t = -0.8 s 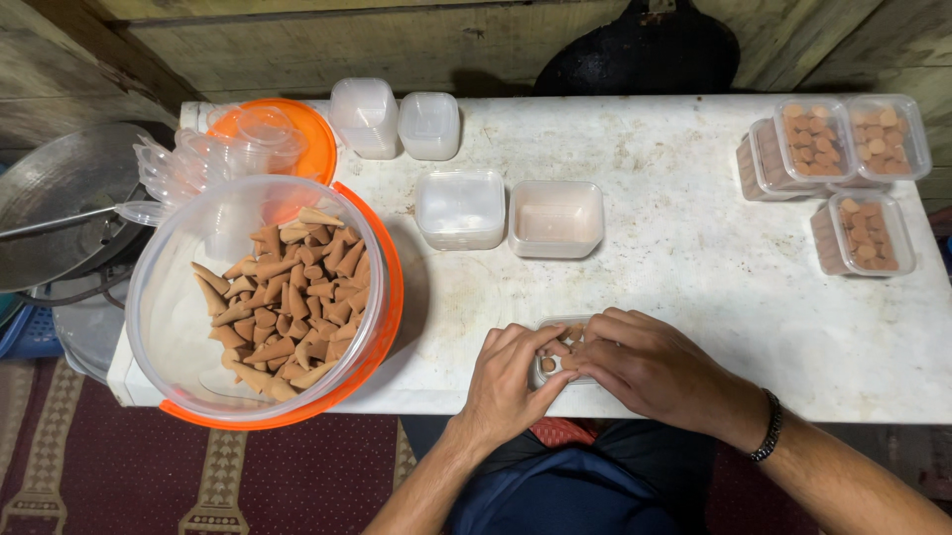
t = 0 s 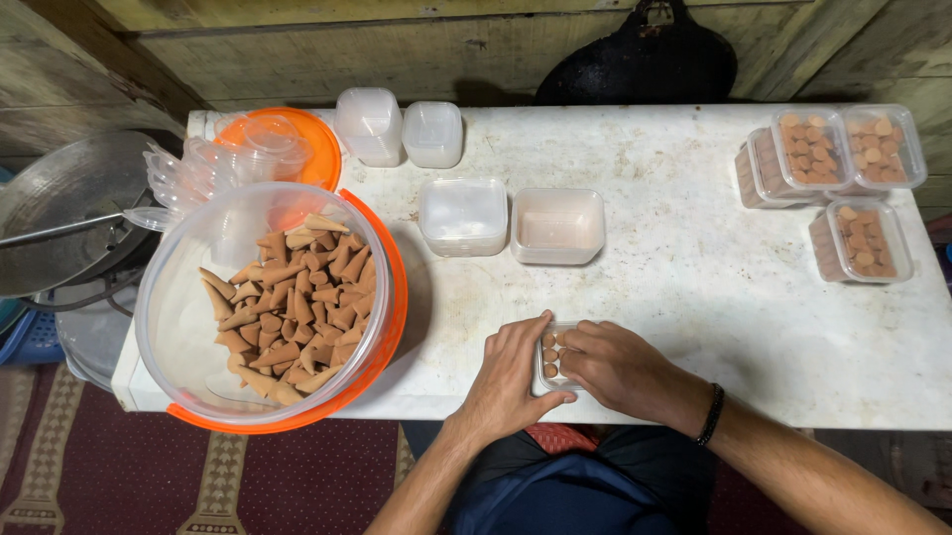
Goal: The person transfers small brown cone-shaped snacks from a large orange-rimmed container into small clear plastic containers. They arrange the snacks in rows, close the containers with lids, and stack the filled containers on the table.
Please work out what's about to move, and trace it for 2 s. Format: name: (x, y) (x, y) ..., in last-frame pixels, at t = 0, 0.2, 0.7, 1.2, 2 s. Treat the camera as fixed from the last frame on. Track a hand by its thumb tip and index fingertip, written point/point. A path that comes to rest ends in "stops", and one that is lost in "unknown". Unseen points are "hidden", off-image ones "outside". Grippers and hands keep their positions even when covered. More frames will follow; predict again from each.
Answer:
right hand: (564, 374)/(559, 373) (572, 372)/(573, 374) (586, 365)/(578, 374) (583, 363)/(586, 376) (583, 367)/(595, 375)

